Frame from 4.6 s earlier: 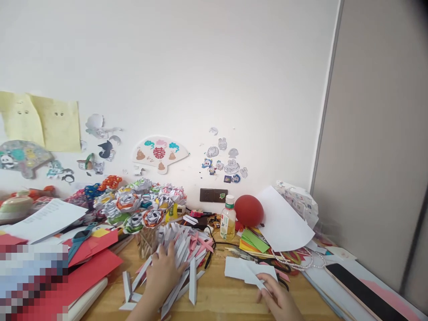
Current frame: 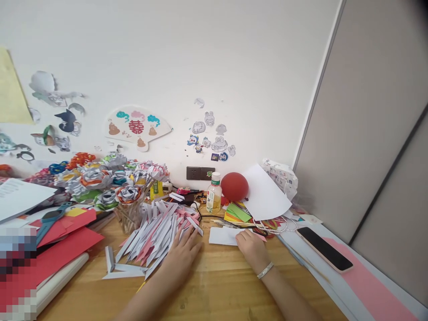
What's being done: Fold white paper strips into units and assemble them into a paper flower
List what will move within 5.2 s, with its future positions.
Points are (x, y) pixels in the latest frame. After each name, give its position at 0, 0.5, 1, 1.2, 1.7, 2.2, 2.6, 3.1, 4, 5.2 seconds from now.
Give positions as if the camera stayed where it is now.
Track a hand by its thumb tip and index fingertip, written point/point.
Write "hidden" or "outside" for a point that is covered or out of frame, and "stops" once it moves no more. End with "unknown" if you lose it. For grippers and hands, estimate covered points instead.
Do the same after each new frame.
white paper piece: (242, 235) (238, 238) (241, 234) (229, 240) (223, 280) (213, 275) (216, 274) (215, 274) (215, 271) (222, 274)
left hand: (196, 255)/(203, 245) (203, 261)/(209, 248) (203, 260)/(209, 248) (208, 261)/(213, 242) (212, 286)/(212, 281) (219, 309)/(226, 292) outside/(226, 286) outside/(228, 284) outside/(228, 280) (220, 312)/(218, 275)
right hand: (240, 237)/(239, 244) (235, 244)/(233, 236) (232, 240)/(231, 237) (230, 246)/(228, 249) (231, 283)/(230, 286) (226, 277)/(224, 282) (228, 271)/(226, 278) (225, 272)/(225, 275) (225, 271)/(226, 276) (232, 290)/(230, 268)

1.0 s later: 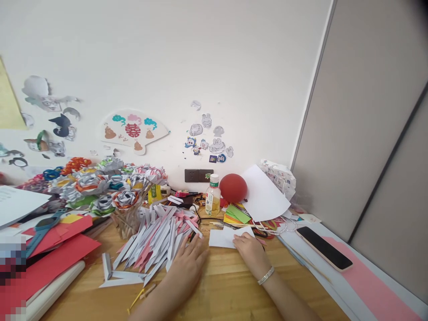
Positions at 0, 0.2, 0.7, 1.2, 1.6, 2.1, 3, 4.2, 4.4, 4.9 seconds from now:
white paper piece: (241, 235) (228, 242) (223, 283) (213, 278) (216, 278) (215, 277) (215, 275) (222, 277) (218, 276) (217, 279)
left hand: (203, 263)/(209, 251) (207, 264)/(212, 244) (212, 290)/(212, 285) (220, 313)/(227, 295) outside/(226, 289) outside/(228, 287) outside/(228, 283) (220, 316)/(218, 279) (220, 290)/(225, 272) (215, 289)/(220, 300)
right hand: (232, 242)/(231, 239) (230, 248)/(227, 251) (231, 286)/(231, 289) (226, 280)/(224, 285) (228, 274)/(227, 281) (225, 275)/(225, 277) (225, 274)/(226, 279) (233, 293)/(230, 270) (225, 294)/(225, 273) (230, 280)/(222, 289)

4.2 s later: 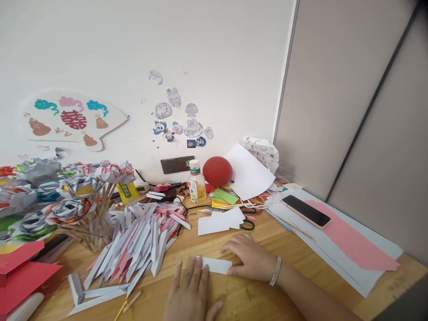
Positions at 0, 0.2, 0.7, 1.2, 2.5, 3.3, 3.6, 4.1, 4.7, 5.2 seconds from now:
white paper piece: (214, 266) (209, 267) (208, 271) (214, 271) (215, 260) (215, 262) (214, 261) (210, 270) (203, 269) (211, 262)
left hand: (217, 302)/(211, 267) (213, 279)/(217, 260) (208, 280)/(215, 289) unknown
right hand: (227, 277)/(223, 256) (219, 280)/(217, 260) (223, 266)/(215, 277) (222, 288)/(222, 289) (219, 286)/(222, 273) (224, 275)/(219, 263) (218, 281)/(220, 257) (220, 296)/(206, 279) (211, 283)/(209, 273) (218, 269)/(218, 273)

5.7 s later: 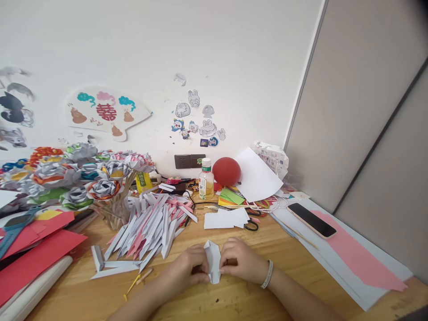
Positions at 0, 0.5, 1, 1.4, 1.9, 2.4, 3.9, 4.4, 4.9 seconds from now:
white paper piece: (213, 261) (213, 254) (211, 250) (211, 248) (210, 247) (209, 248) (213, 246) (213, 243) (213, 242)
left hand: (214, 277)/(209, 279) (210, 261)/(209, 267) (208, 256)/(207, 262) (208, 255)/(206, 260) stops
right hand: (218, 274)/(220, 272) (218, 260)/(222, 262) (219, 255)/(220, 259) (216, 256)/(218, 259) (215, 255)/(218, 259) (214, 262)/(218, 253) (222, 253)/(222, 252) (224, 246)/(224, 249) (223, 242)/(225, 245)

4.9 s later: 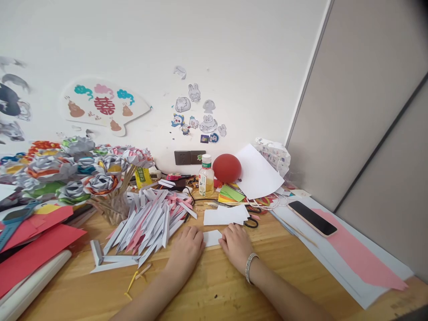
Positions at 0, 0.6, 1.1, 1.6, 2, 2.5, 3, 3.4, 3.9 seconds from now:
white paper piece: (212, 238) (209, 240) (210, 250) (210, 253) (210, 256) stops
left hand: (201, 240)/(203, 242) (198, 251)/(204, 248) (197, 246)/(199, 251) (197, 250)/(200, 253) (199, 249)/(198, 258) (202, 253)/(210, 254) (193, 254)/(205, 258) (200, 254)/(202, 259) (204, 263)/(201, 264)
right hand: (222, 239)/(224, 241) (222, 239)/(223, 239) (221, 248)/(221, 247) (221, 250)/(221, 249) (219, 251)/(221, 255) (215, 254)/(213, 253) (221, 251)/(218, 253) (224, 253)/(218, 252) (215, 264)/(217, 262)

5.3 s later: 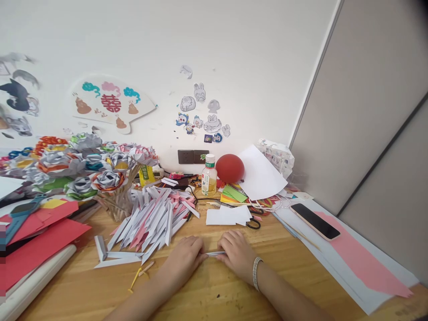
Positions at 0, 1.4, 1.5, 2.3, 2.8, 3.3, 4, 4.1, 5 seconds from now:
white paper piece: hidden hidden hidden hidden hidden hidden (239, 214) (238, 215) (210, 258)
left hand: (204, 254)/(202, 258) (203, 250)/(200, 259) (203, 250)/(199, 261) (203, 251)/(202, 260) (210, 261)/(206, 274) (209, 259)/(206, 267) (152, 212)/(141, 211) (155, 213)/(145, 215) (210, 266)/(205, 271)
right hand: (215, 257)/(219, 251) (224, 242)/(225, 247) (223, 244)/(224, 248) (222, 250)/(215, 253) (217, 256)/(216, 261) (214, 259)/(217, 263) (241, 229)/(233, 217) (241, 230)/(234, 219) (214, 262)/(219, 268)

